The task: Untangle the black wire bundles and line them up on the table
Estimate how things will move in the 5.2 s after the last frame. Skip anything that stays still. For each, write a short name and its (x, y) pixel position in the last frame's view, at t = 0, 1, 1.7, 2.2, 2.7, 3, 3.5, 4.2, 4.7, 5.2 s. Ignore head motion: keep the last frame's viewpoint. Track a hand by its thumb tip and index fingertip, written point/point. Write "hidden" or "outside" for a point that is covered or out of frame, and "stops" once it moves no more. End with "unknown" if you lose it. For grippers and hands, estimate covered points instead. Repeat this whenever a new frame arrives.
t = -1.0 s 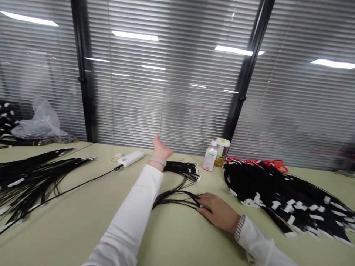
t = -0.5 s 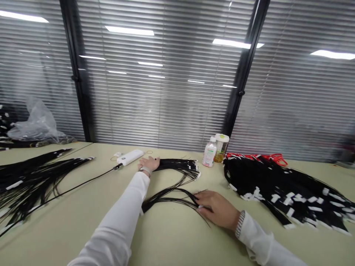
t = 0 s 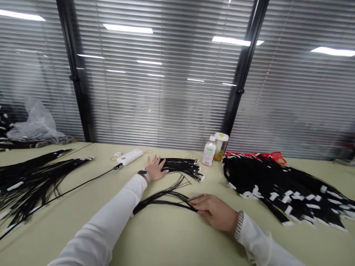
black wire bundle with loose ends: (163, 197) (153, 230) (150, 233) (151, 231) (151, 231) (152, 230) (151, 230) (162, 210) (170, 206) (174, 205)
black wire bundle with white connectors at both ends: (179, 166) (179, 166) (177, 168) (174, 153) (189, 144) (180, 165) stops
left hand: (169, 171)/(165, 160) (165, 171)/(165, 163) (151, 170)/(149, 166) (157, 145)/(155, 143) (163, 138)/(161, 137) (153, 160)/(151, 156) (162, 168)/(158, 162) (158, 222)/(161, 206) (162, 209)/(163, 196) (165, 204)/(166, 208)
right hand: (199, 212)/(188, 214) (194, 223)/(191, 236) (196, 220)/(188, 227) (196, 222)/(187, 224) (195, 222)/(187, 224) (195, 223)/(188, 225) (195, 220)/(186, 220) (200, 200)/(199, 205) (206, 190)/(199, 189) (214, 187)/(210, 195)

